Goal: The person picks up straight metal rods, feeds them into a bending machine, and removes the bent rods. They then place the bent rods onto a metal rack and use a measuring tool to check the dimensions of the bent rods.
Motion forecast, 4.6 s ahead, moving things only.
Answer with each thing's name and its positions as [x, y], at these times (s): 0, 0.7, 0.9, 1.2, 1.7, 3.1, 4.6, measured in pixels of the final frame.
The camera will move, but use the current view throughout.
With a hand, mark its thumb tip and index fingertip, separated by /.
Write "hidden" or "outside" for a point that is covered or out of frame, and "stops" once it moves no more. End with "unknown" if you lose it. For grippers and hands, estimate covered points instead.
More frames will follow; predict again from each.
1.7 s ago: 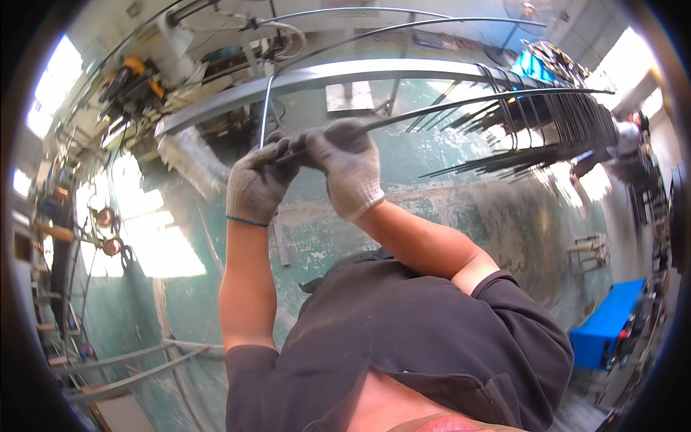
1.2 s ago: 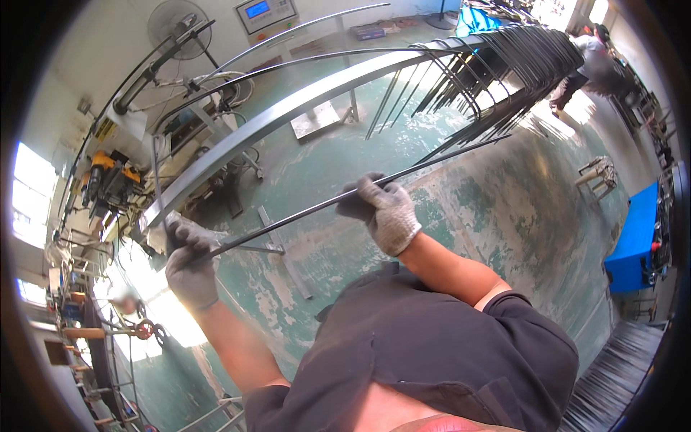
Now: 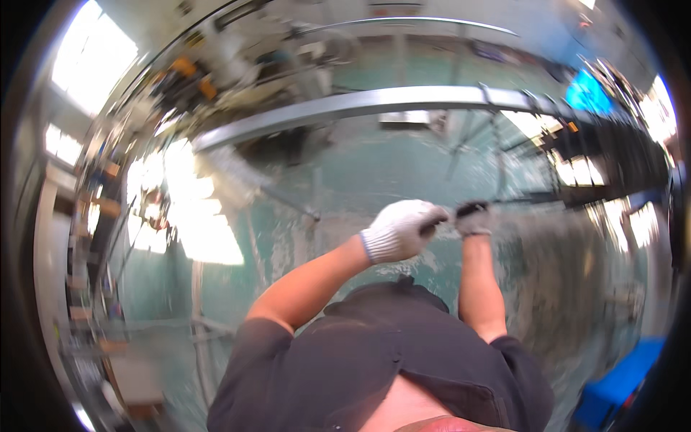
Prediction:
left hand: [431, 227]/[445, 217] [274, 253]/[276, 245] [235, 273]/[237, 269] [211, 267]/[213, 265] [164, 239]/[165, 239] [125, 191]/[125, 191] [126, 190]/[127, 190]
right hand: [484, 197]/[476, 199] [383, 185]/[380, 193] [351, 199]/[357, 204] [350, 248]/[357, 245] [201, 181]/[204, 178] [130, 172]/[131, 169] [128, 182]/[129, 182]

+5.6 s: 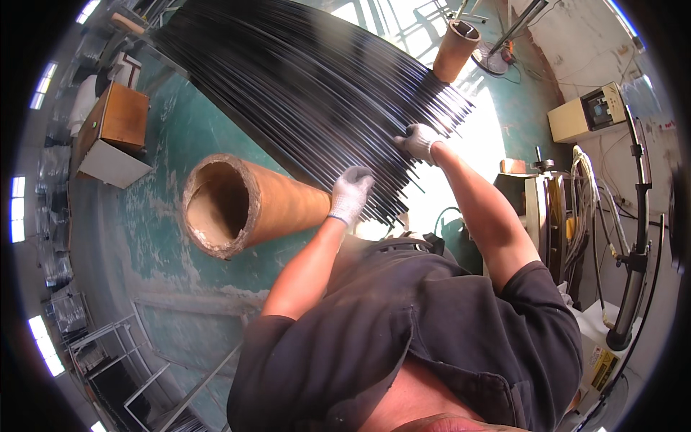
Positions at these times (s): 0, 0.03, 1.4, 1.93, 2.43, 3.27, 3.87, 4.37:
bundle of dark metal rods: hidden hidden [450, 302] [501, 334] [529, 360] [530, 363] [540, 382] [532, 365]
left hand: [371, 178]/[371, 173] [371, 175]/[371, 171] [493, 300]/[499, 295] [574, 306]/[577, 309] [577, 287]/[574, 292] [571, 289]/[571, 288] [570, 303]/[570, 305] [559, 341]/[557, 339]
right hand: [393, 144]/[405, 134] [394, 146]/[404, 137] [465, 403]/[471, 399] [491, 423]/[492, 421] [521, 426]/[525, 422] [528, 408]/[528, 405] [488, 421]/[487, 412] [484, 403]/[481, 395]

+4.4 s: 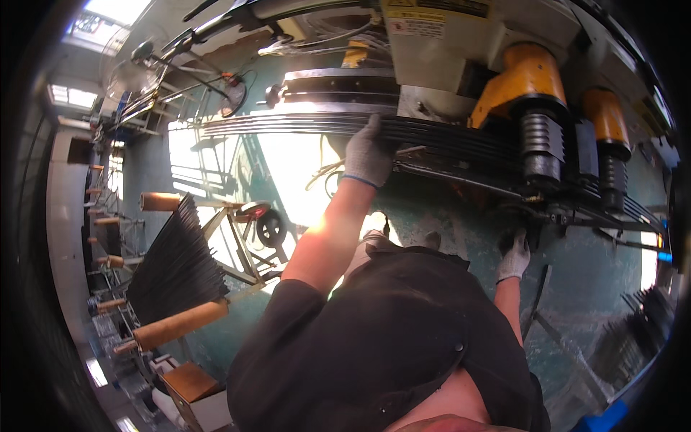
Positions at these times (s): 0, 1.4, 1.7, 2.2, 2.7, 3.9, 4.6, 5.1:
bundle of dark metal rods: [475, 144] [405, 126] [490, 160] [490, 160] [490, 160] [575, 189] [574, 200] [566, 184]
left hand: [380, 120]/[388, 117] [200, 141]/[212, 133] [278, 172]/[290, 169] [369, 176]/[373, 174] [367, 208]/[369, 211] outside unknown
right hand: [522, 231]/[516, 227] [471, 264]/[468, 266] [486, 240]/[482, 247] [501, 244]/[500, 247] [459, 298]/[460, 305] [575, 188]/[575, 178] [587, 167]/[588, 158] [573, 154]/[577, 147]

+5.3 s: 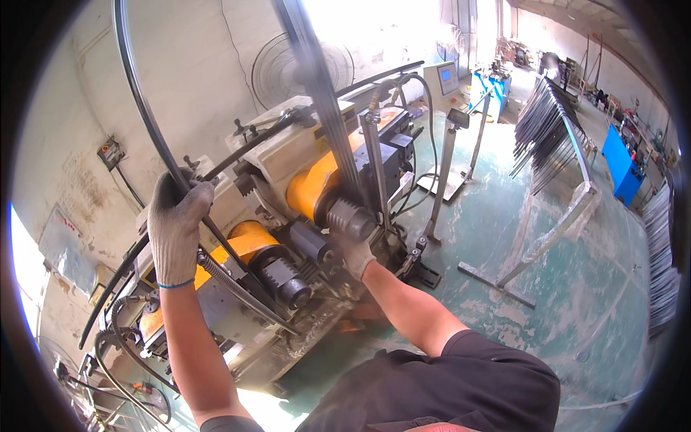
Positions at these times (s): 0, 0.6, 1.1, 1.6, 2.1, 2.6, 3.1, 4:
bundle of dark metal rods: [329, 270] [329, 271] [329, 271] [330, 273] [336, 272] [338, 266] [511, 277] [571, 163]
left hand: [204, 185]/[197, 181] [205, 185]/[196, 178] [169, 168]/[161, 163] [168, 181]/[159, 178] [155, 193]/[150, 198] [143, 208]/[152, 198] [329, 410]/[321, 403] [513, 302]/[503, 298]
right hand: [335, 234]/[333, 226] [329, 242]/[332, 229] [334, 242]/[333, 239] [334, 242]/[332, 239] [332, 246]/[332, 239] [331, 252]/[328, 246] [507, 257]/[504, 262] [585, 166]/[582, 162]

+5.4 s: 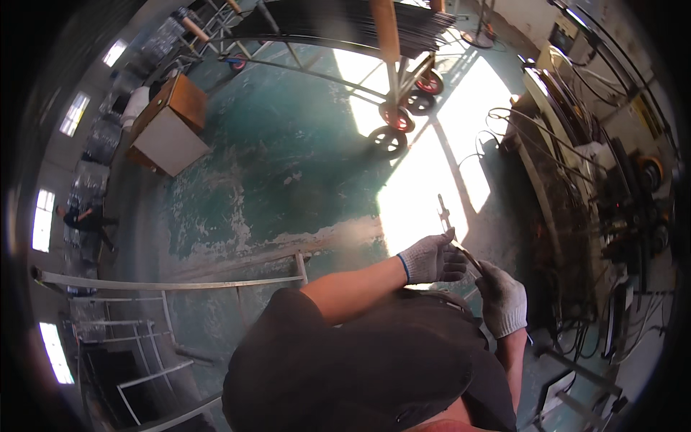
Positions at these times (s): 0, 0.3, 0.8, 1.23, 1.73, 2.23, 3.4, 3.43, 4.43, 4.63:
U-shaped dark metal rod: [471, 260] [405, 217] [323, 131] [254, 95] [219, 84] [198, 85] [164, 107] [164, 108] [165, 122] [164, 122]
left hand: [454, 231]/[464, 254] [398, 200]/[399, 196] [284, 140]/[281, 131] [222, 116]/[219, 111] [197, 104]/[195, 106] [187, 109]/[188, 113] [166, 114]/[167, 114] [166, 114]/[167, 115] [169, 119]/[171, 120] [169, 120]/[170, 121]
right hand: [484, 283]/[482, 265] [414, 222]/[412, 215] [346, 110]/[336, 91] [267, 62]/[268, 66] [218, 58]/[219, 64] [185, 74]/[188, 77] [152, 117]/[150, 121] [152, 119]/[150, 123] [153, 140]/[152, 143] [152, 139]/[151, 141]

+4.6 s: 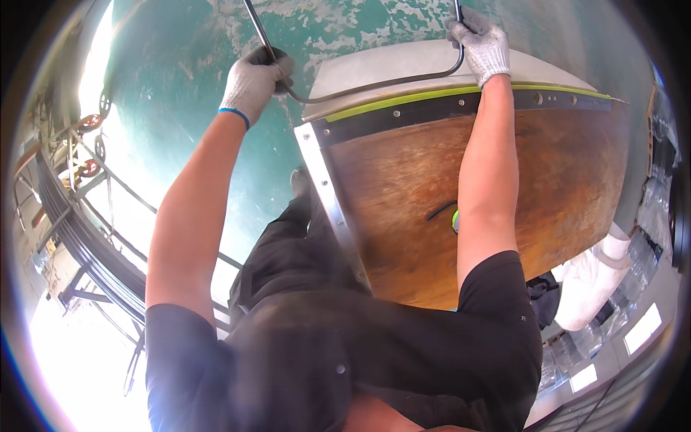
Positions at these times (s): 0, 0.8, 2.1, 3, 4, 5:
right hand: [456, 24]/[452, 16] [459, 21]/[466, 8] [460, 22]/[462, 11] [448, 24]/[452, 14] [458, 21]/[457, 13] [461, 22]/[459, 12]

